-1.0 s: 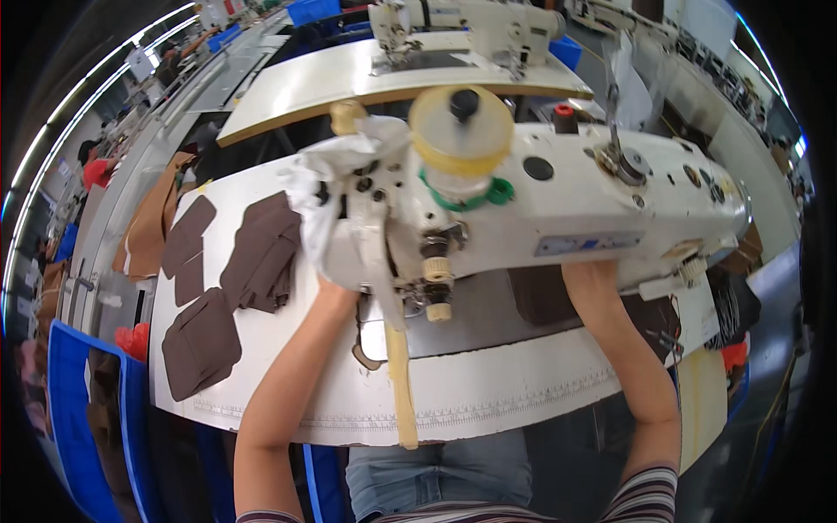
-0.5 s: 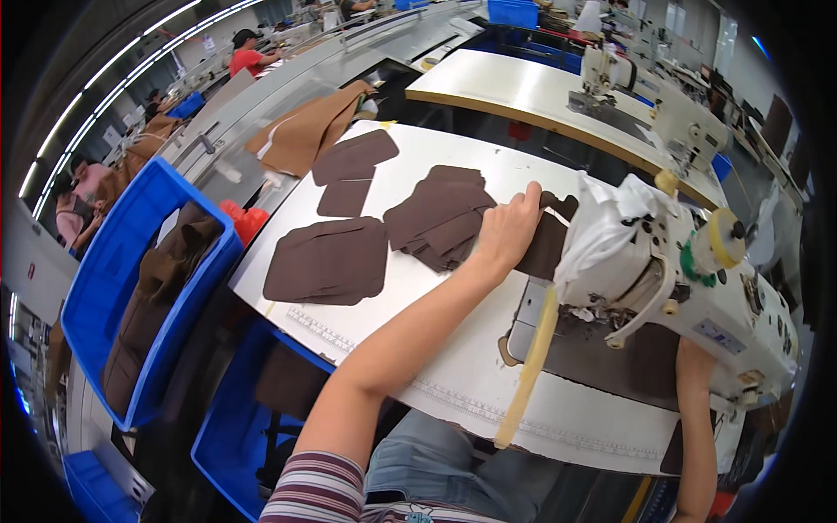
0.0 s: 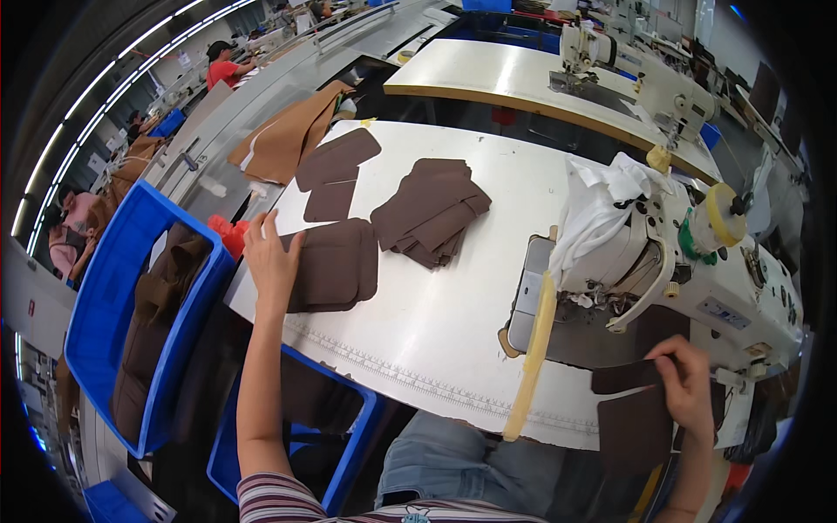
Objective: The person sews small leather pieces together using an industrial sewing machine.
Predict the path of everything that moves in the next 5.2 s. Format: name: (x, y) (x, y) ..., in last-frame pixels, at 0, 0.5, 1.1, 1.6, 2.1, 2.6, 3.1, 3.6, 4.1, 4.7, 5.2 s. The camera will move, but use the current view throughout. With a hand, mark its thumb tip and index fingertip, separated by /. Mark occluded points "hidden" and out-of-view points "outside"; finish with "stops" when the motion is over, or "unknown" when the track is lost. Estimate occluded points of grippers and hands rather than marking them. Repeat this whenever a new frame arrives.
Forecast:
brown leather piece with attached strip: (634, 418) (582, 384) (578, 386) (571, 380) (568, 378) (566, 380) (564, 382) (564, 381) (564, 377) (564, 378) (568, 372)
brown leather piece with attached strip: (429, 209) (434, 213) (483, 352) (489, 337) (488, 343) (504, 353) stops
left hand: (306, 233)/(285, 214) (426, 203)/(430, 193) (483, 308)/(484, 295) (493, 310)/(497, 296) (497, 321)/(514, 306) (526, 329)/(541, 316) (530, 325)/(544, 312) (532, 323)/(547, 310) (533, 319)/(546, 308) (529, 324)/(541, 317) (524, 327)/(543, 319)
right hand: (658, 358)/(654, 359) (591, 357)/(592, 334) (584, 355)/(579, 338) (572, 343)/(566, 327) (569, 338)/(561, 324) (564, 334)/(559, 319) (566, 337)/(564, 319) (567, 335)/(563, 317) (565, 331)/(562, 314) (565, 340)/(566, 335) (567, 337)/(564, 328)

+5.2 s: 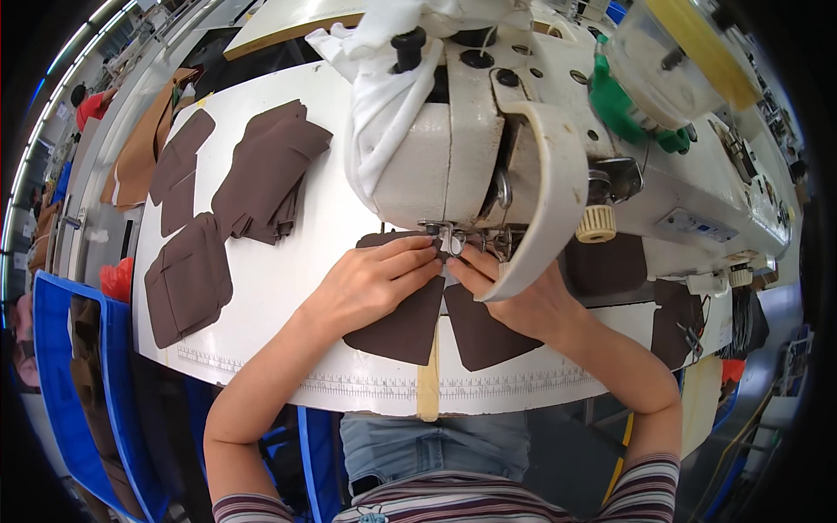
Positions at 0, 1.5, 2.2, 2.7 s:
brown leather piece with attached strip: (489, 314) (502, 276) (474, 273) (476, 276)
brown leather piece with attached strip: (399, 310) (377, 257) (389, 259) (394, 262)
left hand: (411, 278)/(432, 261) (378, 184)/(384, 153) (399, 293)/(425, 257) (417, 283)/(433, 259)
right hand: (472, 276)/(465, 265) (482, 291)/(474, 274) (479, 283)/(464, 254) (476, 280)/(462, 253)

